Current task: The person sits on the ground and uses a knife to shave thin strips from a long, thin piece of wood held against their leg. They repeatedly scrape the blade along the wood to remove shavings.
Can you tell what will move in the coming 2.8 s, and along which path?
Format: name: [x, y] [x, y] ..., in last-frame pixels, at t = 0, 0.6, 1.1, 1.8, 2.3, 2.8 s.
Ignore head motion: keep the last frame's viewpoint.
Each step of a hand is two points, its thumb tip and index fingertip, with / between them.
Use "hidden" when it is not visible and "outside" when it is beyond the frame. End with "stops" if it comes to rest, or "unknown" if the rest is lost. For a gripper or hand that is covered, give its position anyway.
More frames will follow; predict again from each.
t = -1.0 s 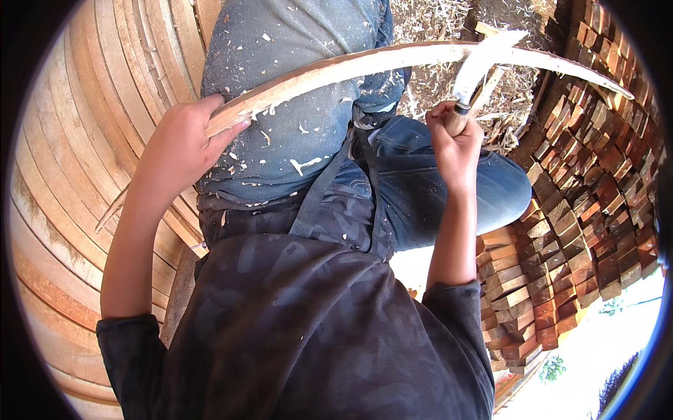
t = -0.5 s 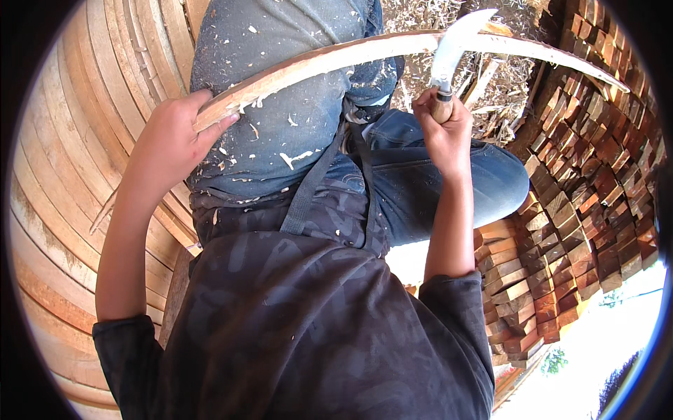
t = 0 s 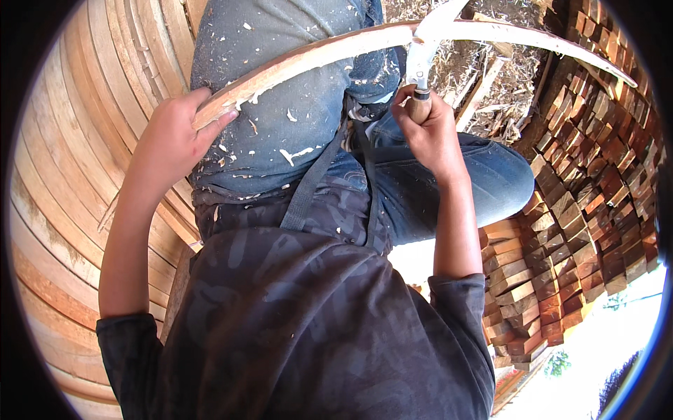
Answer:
curved knife with wooden handle: [422, 55] [449, 59] [368, 72] [388, 56] [339, 82] [444, 49]
long thin wooden stick: [326, 51] [317, 55] [317, 55] [315, 54] [307, 59] [312, 58]
right hand: [420, 100]/[423, 96] [391, 94]/[398, 91] [386, 109]/[387, 110] [381, 107]/[381, 100] [375, 113]/[374, 109] [384, 99]/[388, 93]

